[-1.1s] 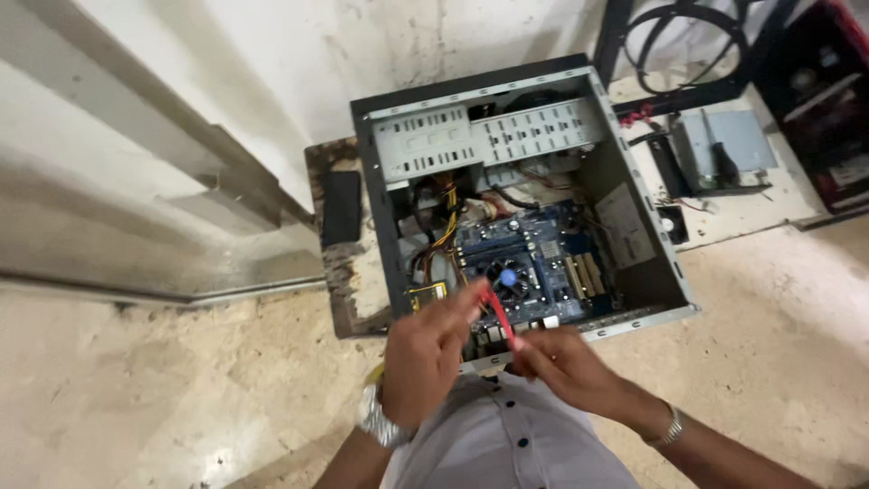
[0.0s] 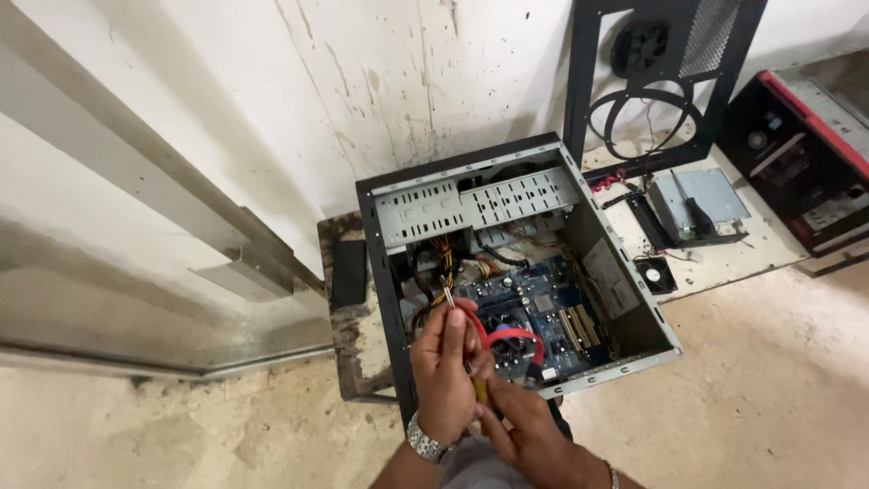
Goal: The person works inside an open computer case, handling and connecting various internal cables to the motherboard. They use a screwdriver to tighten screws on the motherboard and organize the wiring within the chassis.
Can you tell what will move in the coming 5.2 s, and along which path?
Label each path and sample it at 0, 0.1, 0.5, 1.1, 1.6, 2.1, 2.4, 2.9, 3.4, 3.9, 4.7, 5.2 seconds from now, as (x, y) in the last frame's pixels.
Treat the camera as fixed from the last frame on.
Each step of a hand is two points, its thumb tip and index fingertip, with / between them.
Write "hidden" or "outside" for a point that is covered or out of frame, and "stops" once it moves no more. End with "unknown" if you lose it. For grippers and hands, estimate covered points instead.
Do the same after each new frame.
red SATA cable: (500, 333) (498, 328) (516, 373) (523, 373) (502, 361) (527, 369) (516, 389) (528, 370) (486, 275) (507, 324) (542, 359) (511, 371)
yellow-handled screwdriver: (474, 372) (470, 395) (463, 422) hidden hidden (388, 431) (410, 416) (445, 392) (478, 370) (502, 362) (420, 423) (391, 442)
left hand: (459, 315)/(481, 314) (454, 310)/(477, 318) (497, 337)/(515, 343) (486, 345)/(496, 330) (463, 340)/(467, 314) (493, 381)/(504, 349) (496, 359)/(506, 330) (490, 388)/(509, 347) (462, 296)/(466, 263) (474, 310)/(494, 300) (545, 388)/(555, 395) (486, 356)/(491, 333)
right hand: (478, 409)/(475, 390) (480, 424)/(471, 393) (543, 400)/(522, 370) (561, 447)/(562, 424) (560, 406)/(545, 402) (564, 361)/(586, 385) (545, 481)/(526, 468) (549, 369)/(543, 364) (484, 403)/(476, 377) (511, 401)/(509, 365) (534, 309)/(515, 320) (530, 420)/(535, 403)

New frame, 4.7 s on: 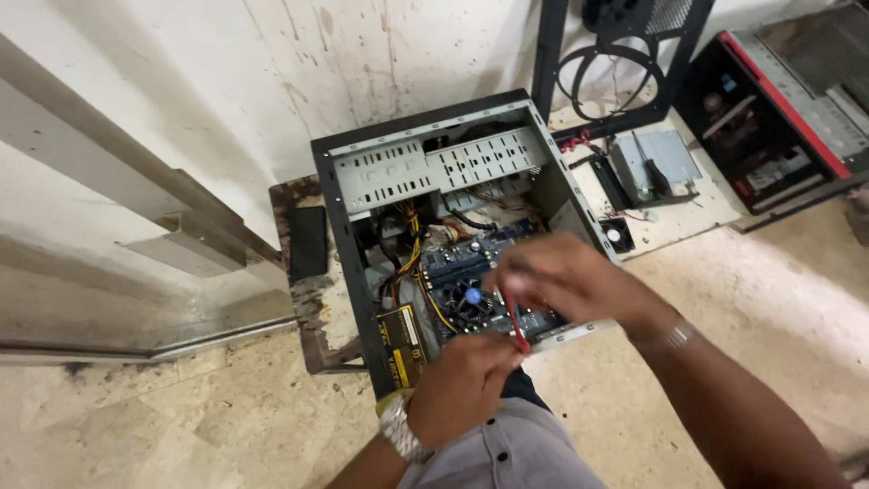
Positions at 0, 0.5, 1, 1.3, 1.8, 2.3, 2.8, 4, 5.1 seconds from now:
red SATA cable: (516, 329) (484, 342) (535, 360) (624, 347) (689, 317) (695, 295) (701, 280) (543, 278) (659, 281)
yellow-handled screwdriver: (394, 401) (364, 421) (419, 400) (511, 334) (584, 303) (603, 288) (611, 306) (593, 196) (677, 154)
left hand: (518, 357)/(527, 362) (458, 328)/(462, 305) (537, 379)/(556, 356) (636, 372)/(627, 355) (688, 338)/(708, 329) (705, 297)/(735, 277) (722, 281)/(703, 243) (546, 281)/(557, 274) (621, 278)/(616, 313)
right hand: (510, 280)/(488, 292) (504, 390)/(508, 372) (517, 367)/(533, 375) (617, 314)/(580, 316) (670, 292)/(648, 279) (702, 289)/(677, 289) (716, 271)/(703, 268) (611, 205)/(609, 200) (773, 303)/(753, 293)

